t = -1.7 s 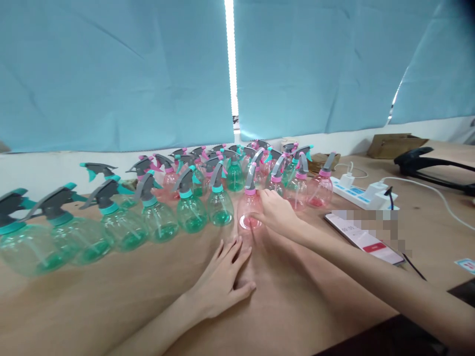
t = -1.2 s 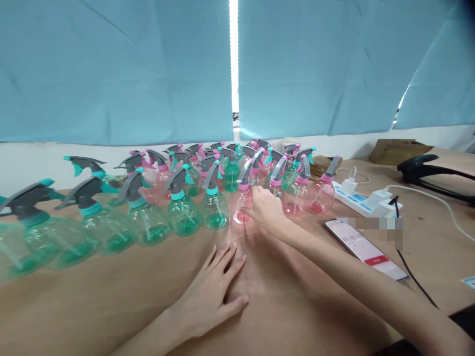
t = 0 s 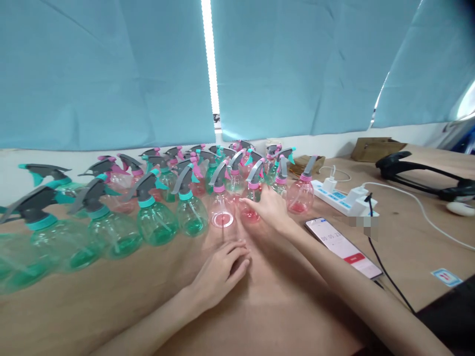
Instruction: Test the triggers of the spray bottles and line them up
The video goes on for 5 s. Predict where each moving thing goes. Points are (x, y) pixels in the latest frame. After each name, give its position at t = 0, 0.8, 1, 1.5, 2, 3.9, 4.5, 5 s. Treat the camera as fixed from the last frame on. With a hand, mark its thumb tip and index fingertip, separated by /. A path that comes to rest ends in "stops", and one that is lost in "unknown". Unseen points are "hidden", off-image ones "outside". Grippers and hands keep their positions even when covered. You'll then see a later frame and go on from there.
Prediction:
pink spray bottle with grey head: (252, 200) (216, 266) (204, 277) (185, 279) (186, 280) (187, 274) (189, 273) (191, 272)
left hand: (246, 261)/(251, 257) (235, 236)/(228, 209) (219, 242)/(222, 225) (196, 248)/(198, 246) (194, 249)/(194, 252) (197, 247)/(192, 249) unknown
right hand: (244, 199)/(259, 190) (196, 306)/(216, 251) unknown

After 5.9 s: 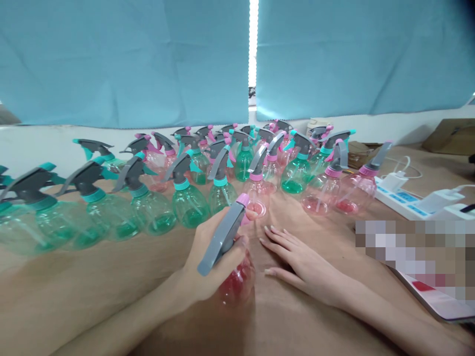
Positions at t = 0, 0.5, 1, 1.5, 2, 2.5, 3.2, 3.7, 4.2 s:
left hand: (242, 237)/(244, 238) (242, 237)/(244, 237) (238, 243)/(236, 242) (239, 240)/(234, 245) (240, 243)/(247, 240) (241, 245)/(237, 242) (242, 245)/(243, 240) (240, 243)/(242, 241) unknown

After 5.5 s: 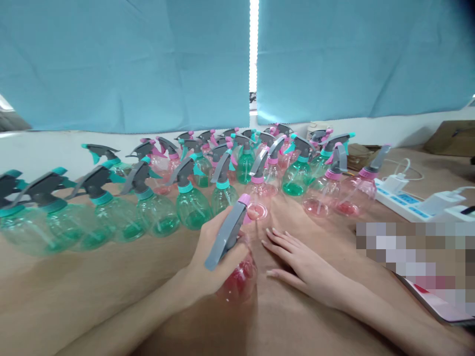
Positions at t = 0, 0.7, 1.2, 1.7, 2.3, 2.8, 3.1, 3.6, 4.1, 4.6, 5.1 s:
pink spray bottle with grey head: (236, 267) (236, 269) (236, 269) (240, 264) (307, 240) (299, 202) (290, 193) stops
pink spray bottle with grey head: (324, 193) (324, 193) (324, 193) (324, 193) (324, 193) (324, 193) (324, 193) (324, 193) (325, 188) (327, 216) (260, 265)
left hand: (243, 240)/(242, 237) (242, 238)/(240, 241) (242, 239)/(248, 238) (243, 236)/(251, 228) (313, 209)/(319, 195) (287, 249)/(289, 217) (273, 260)/(287, 241) (274, 260)/(288, 246) (274, 258)/(285, 251) (277, 262)/(286, 252) (286, 258)/(280, 216)
right hand: (269, 276)/(262, 241) (270, 275)/(262, 241) (269, 276)/(262, 241) (270, 280)/(262, 241) (296, 261)/(295, 215) (297, 209)/(302, 193) (289, 200)/(294, 186) (309, 196)/(312, 184) (318, 181)/(329, 171) (316, 211)/(335, 205) (237, 290)/(244, 259)

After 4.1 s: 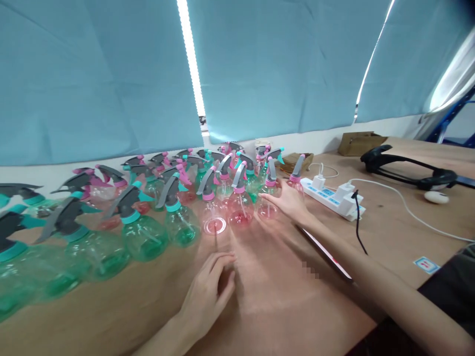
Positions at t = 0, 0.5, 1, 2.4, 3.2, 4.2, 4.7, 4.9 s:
pink spray bottle with grey head: (270, 197) (271, 223) (206, 287) hidden (188, 283) stops
left hand: (228, 273)/(237, 263) (230, 275)/(237, 264) (222, 271)/(218, 233) unknown
right hand: (262, 193)/(270, 183) (260, 220)/(274, 211) (186, 318)/(193, 283) unknown

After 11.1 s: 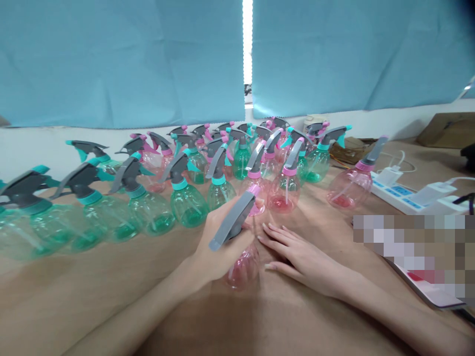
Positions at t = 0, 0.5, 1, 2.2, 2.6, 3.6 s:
pink spray bottle with grey head: (240, 257) (240, 257) hidden (254, 257) (329, 248) (321, 182)

